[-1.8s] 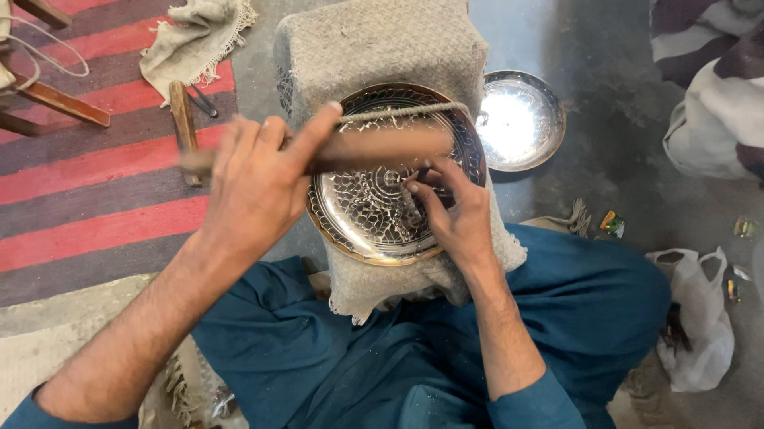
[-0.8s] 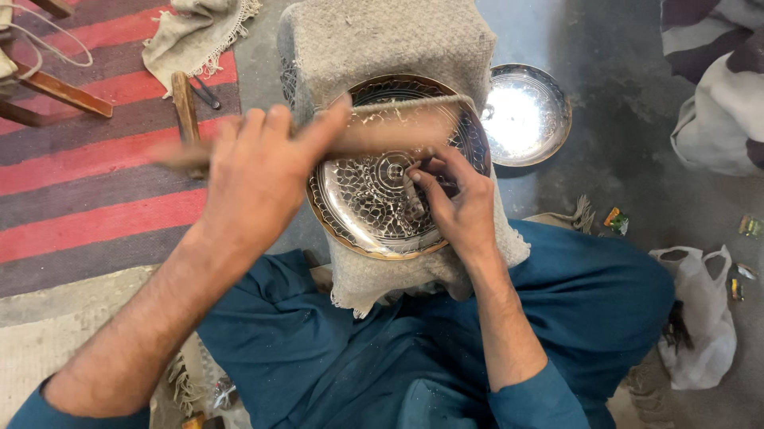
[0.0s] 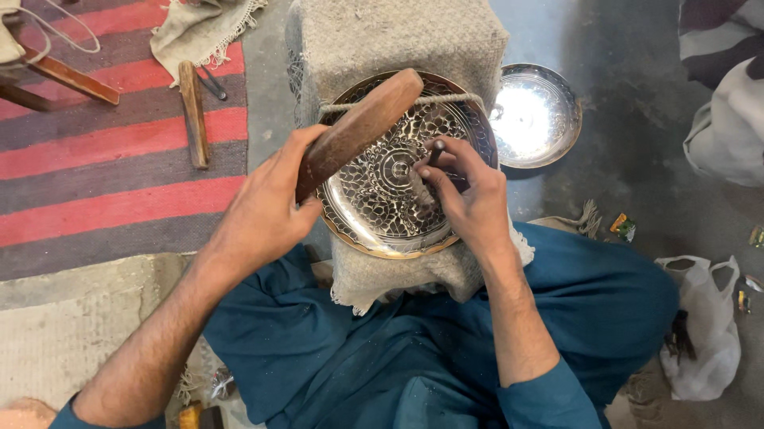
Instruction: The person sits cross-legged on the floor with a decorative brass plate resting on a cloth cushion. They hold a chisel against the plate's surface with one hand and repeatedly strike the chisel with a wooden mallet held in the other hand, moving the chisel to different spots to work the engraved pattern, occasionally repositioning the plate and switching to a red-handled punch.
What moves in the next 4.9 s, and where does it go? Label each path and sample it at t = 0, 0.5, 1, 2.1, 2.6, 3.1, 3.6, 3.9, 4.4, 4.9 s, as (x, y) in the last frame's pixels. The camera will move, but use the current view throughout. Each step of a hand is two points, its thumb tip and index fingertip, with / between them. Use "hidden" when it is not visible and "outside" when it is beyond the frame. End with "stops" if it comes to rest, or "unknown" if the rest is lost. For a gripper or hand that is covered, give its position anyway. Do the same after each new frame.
wooden mallet stick: (331, 151) (339, 136) (314, 157) (317, 148) (330, 136) (334, 133) (299, 141) (296, 146) (326, 161) (314, 156)
left hand: (315, 195)/(324, 127) (319, 178)/(332, 98) (301, 168)/(346, 114) (304, 157)/(344, 104) (311, 167)/(337, 95) (308, 169)/(334, 88) (292, 146)/(336, 99) (287, 156)/(326, 102) (312, 195)/(323, 124) (301, 170)/(337, 107)

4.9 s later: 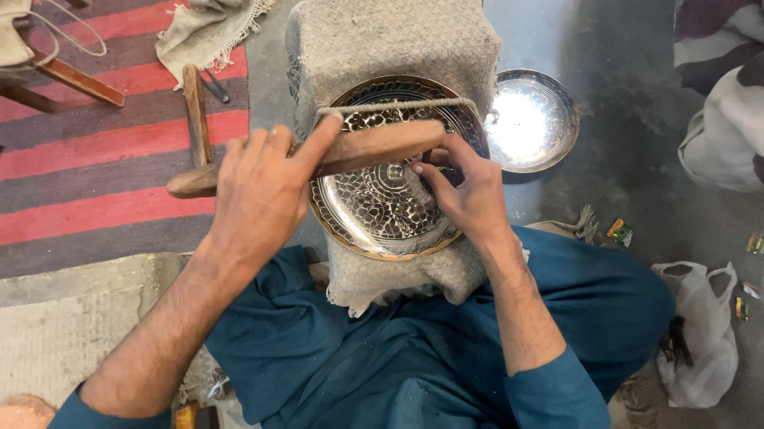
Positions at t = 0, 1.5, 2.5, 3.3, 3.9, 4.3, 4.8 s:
wooden mallet stick: (313, 157) (318, 144) (305, 153) (300, 160) (315, 275) (343, 392) (343, 392)
small dark metal chisel: (425, 158) (426, 155) (428, 153) (419, 154) (560, 117) (533, 162) (530, 184)
left hand: (300, 171)/(335, 110) (298, 165)/(328, 106) (293, 158)/(327, 106) (287, 168)/(323, 114) (304, 307)/(320, 264) (313, 350)/(324, 327) (326, 207)/(310, 173)
right hand: (418, 166)/(427, 137) (419, 168)/(424, 138) (425, 165)/(425, 137) (417, 167)/(415, 140) (542, 122)/(561, 106) (523, 165)/(538, 148) (520, 187)/(531, 169)

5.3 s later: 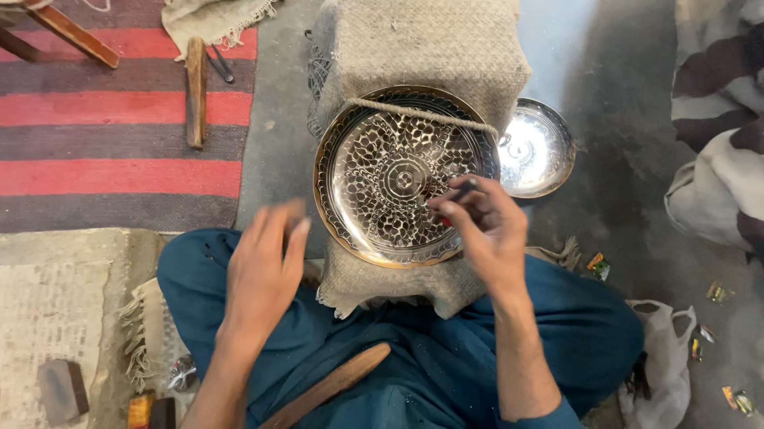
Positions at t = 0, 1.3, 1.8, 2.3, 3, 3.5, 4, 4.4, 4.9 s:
wooden mallet stick: (320, 392) (338, 169) (317, 162) (341, 156) (313, 152) (337, 147) (350, 138) (359, 130) (336, 181)
small dark metal chisel: (454, 198) (434, 184) (431, 185) (431, 184) (428, 187) (427, 185) (431, 180) (429, 180) (430, 190)
left hand: (303, 231)/(298, 213) (320, 199)/(352, 128) (315, 177)/(364, 118) (316, 164)/(361, 118) (306, 159)/(355, 114) (301, 154)/(355, 114) (316, 166)/(354, 93) (311, 153)/(365, 105) (316, 212)/(340, 150)
right hand: (447, 205)/(451, 180) (425, 194)/(438, 171) (419, 191)/(432, 175) (420, 191)/(435, 171) (418, 194)/(431, 172) (419, 194)/(430, 171) (421, 191)/(430, 168) (420, 190)/(431, 170) (422, 199)/(433, 174)

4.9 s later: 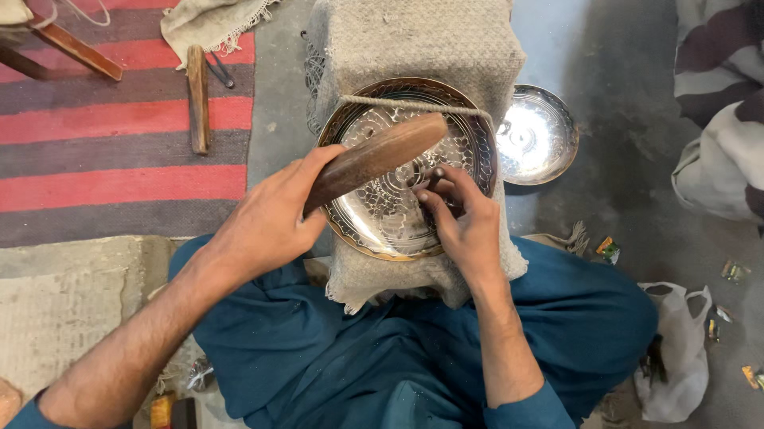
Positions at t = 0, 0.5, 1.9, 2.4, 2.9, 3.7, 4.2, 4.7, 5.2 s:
wooden mallet stick: (337, 178) (341, 147) (316, 162) (322, 161) (306, 157) (281, 156) (322, 179) (322, 178) (337, 167)
left hand: (320, 210)/(340, 147) (319, 190)/(337, 112) (301, 177)/(338, 118) (299, 170)/(342, 122) (291, 164)/(336, 114) (284, 165)/(325, 118) (303, 215)/(318, 150) (311, 196)/(345, 131) (301, 186)/(343, 135)

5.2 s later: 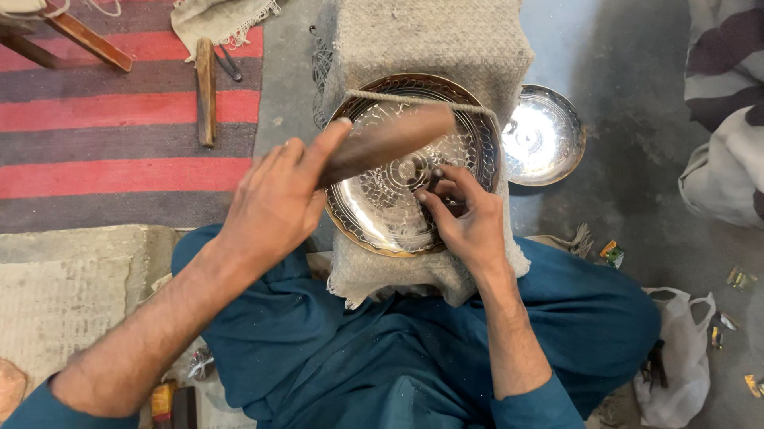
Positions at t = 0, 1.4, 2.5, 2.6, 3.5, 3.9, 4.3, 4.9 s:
wooden mallet stick: (341, 162) (342, 156) (320, 169) (327, 170) (303, 198) (308, 197) (324, 178) (327, 177)
left hand: (305, 180)/(348, 130) (305, 178)/(334, 121) (295, 183)/(322, 126) (303, 200)/(315, 137) (307, 198)/(344, 137) (313, 194)/(346, 137) stops

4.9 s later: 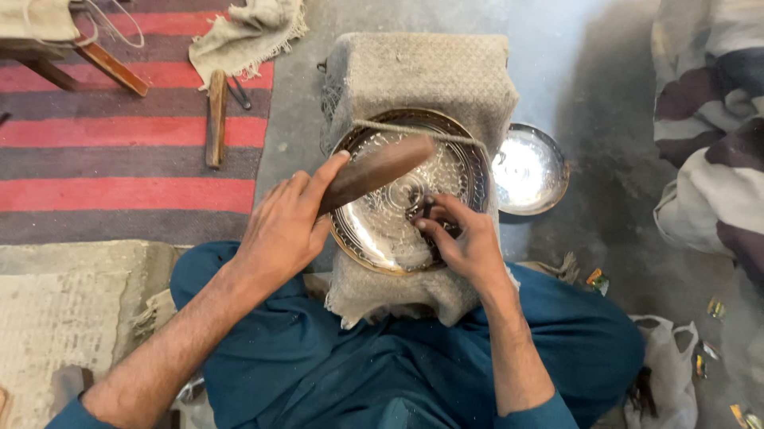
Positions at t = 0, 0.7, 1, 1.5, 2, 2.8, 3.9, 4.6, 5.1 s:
wooden mallet stick: (343, 188) (344, 189) (343, 177) (341, 171) (253, 231) (318, 416) (318, 416) (339, 400) (319, 399)
small dark metal chisel: (426, 209) (430, 204) (430, 205) (429, 203) (476, 212) hidden hidden (533, 248) (480, 230)
left hand: (315, 215)/(347, 161) (318, 217)/(337, 148) (320, 209)/(337, 136) (321, 202)/(356, 153) (275, 256)/(260, 219) (313, 307)/(316, 281) (350, 198)/(348, 177) (321, 420)/(321, 396) (312, 425)/(316, 385)
right hand: (421, 223)/(427, 196) (426, 218)/(429, 196) (425, 219)/(426, 198) (420, 217)/(428, 195) (462, 214)/(468, 206) (492, 166)/(503, 159) (509, 151)/(495, 154) (530, 254)/(527, 239) (467, 232)/(477, 207)

